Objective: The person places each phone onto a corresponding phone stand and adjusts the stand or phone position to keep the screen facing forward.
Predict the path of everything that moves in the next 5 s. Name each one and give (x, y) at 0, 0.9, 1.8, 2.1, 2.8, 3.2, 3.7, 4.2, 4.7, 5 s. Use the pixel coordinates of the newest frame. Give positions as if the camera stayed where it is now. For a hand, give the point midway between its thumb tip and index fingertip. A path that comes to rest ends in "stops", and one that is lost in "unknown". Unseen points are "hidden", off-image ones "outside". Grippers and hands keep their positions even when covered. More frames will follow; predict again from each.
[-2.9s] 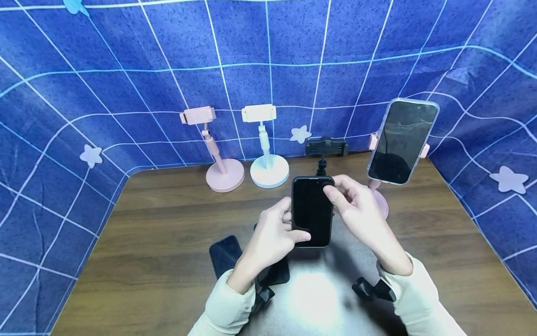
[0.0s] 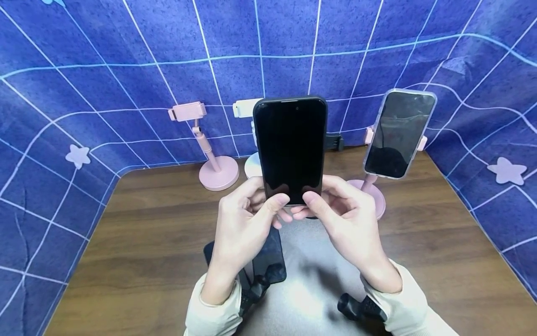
black smartphone: (291, 151) (289, 148) (300, 159) (306, 158) (334, 140) (336, 136) (331, 136) (328, 137) (325, 138) (322, 138)
left hand: (281, 195) (274, 182) (277, 183) (283, 186) (285, 179) (285, 168) (300, 140) stops
right hand: (298, 191) (302, 186) (309, 181) (311, 178) (333, 161) (338, 155) (335, 153) (333, 151) (331, 151) (339, 149)

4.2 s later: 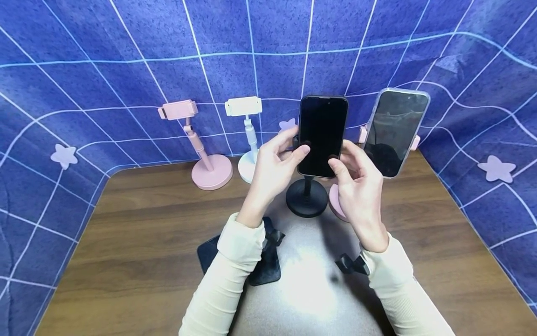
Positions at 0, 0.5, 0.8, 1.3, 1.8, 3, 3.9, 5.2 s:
right hand: (327, 151) (325, 151) (333, 149) (326, 143) (328, 146) (332, 144) (335, 140) (335, 141)

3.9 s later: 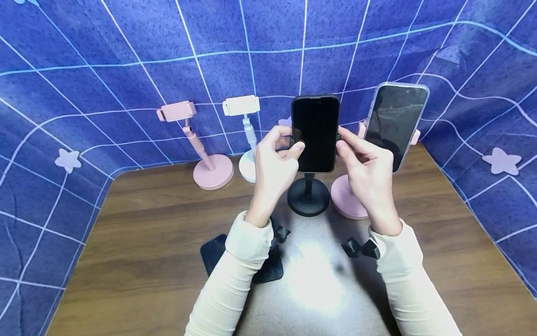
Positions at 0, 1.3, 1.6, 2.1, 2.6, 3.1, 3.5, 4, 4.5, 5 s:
left hand: (295, 140) (297, 139) (298, 139) (295, 140) (298, 159) (287, 181) (267, 189) (249, 182) (242, 169) (242, 163)
right hand: (333, 136) (333, 137) (333, 139) (332, 142) (320, 165) (305, 186) (288, 195) (271, 194) (266, 191) (265, 186)

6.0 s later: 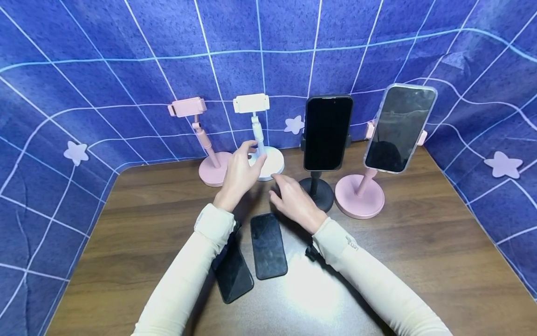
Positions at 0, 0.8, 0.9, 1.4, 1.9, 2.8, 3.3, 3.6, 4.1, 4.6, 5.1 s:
white phone stand: (258, 135) (258, 135) (258, 135) (258, 135) (258, 135) (260, 138) (260, 141) (261, 143) (260, 148) (260, 152) (259, 155)
left hand: (255, 147) (251, 134) (251, 133) (252, 130) (251, 124) (251, 122) (252, 126) (253, 128) (253, 132) (253, 135) (253, 139)
right hand: (266, 183) (264, 176) (264, 176) (263, 177) (263, 179) (266, 180) (270, 179) (271, 181) (271, 186) (272, 192) (271, 195)

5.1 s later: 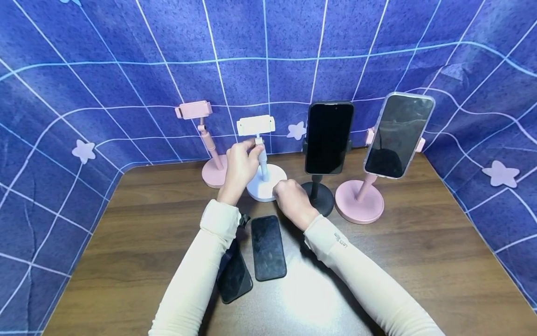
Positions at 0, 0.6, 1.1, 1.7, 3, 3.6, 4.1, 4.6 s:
white phone stand: (262, 158) (262, 163) (262, 165) (261, 168) (263, 174) (263, 178) stops
left hand: (256, 142) (255, 146) (255, 150) (255, 154) (257, 163) (258, 166) stops
right hand: (272, 197) (273, 202) (274, 204) (274, 208) (273, 214) (275, 217) (275, 224) (276, 224)

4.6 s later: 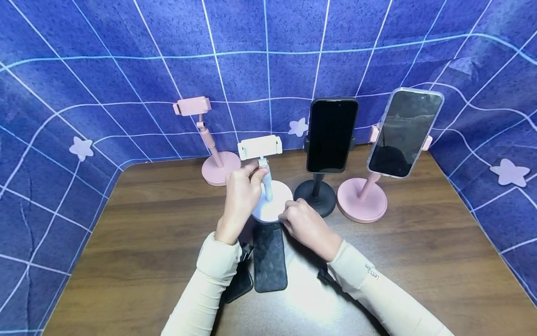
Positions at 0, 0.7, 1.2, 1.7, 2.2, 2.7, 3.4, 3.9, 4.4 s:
black smartphone with smudged screen: (270, 257) (270, 257) (270, 257) (270, 257) (270, 257) (270, 257) (265, 262) (263, 260) (257, 251)
left hand: (261, 166) (261, 166) (257, 181) (254, 200) (254, 219) (254, 227) (256, 229) (256, 221) (248, 206)
right hand: (277, 223) (276, 224) (274, 229) (272, 237) (274, 246) (277, 265) (276, 266) (270, 259) (267, 239)

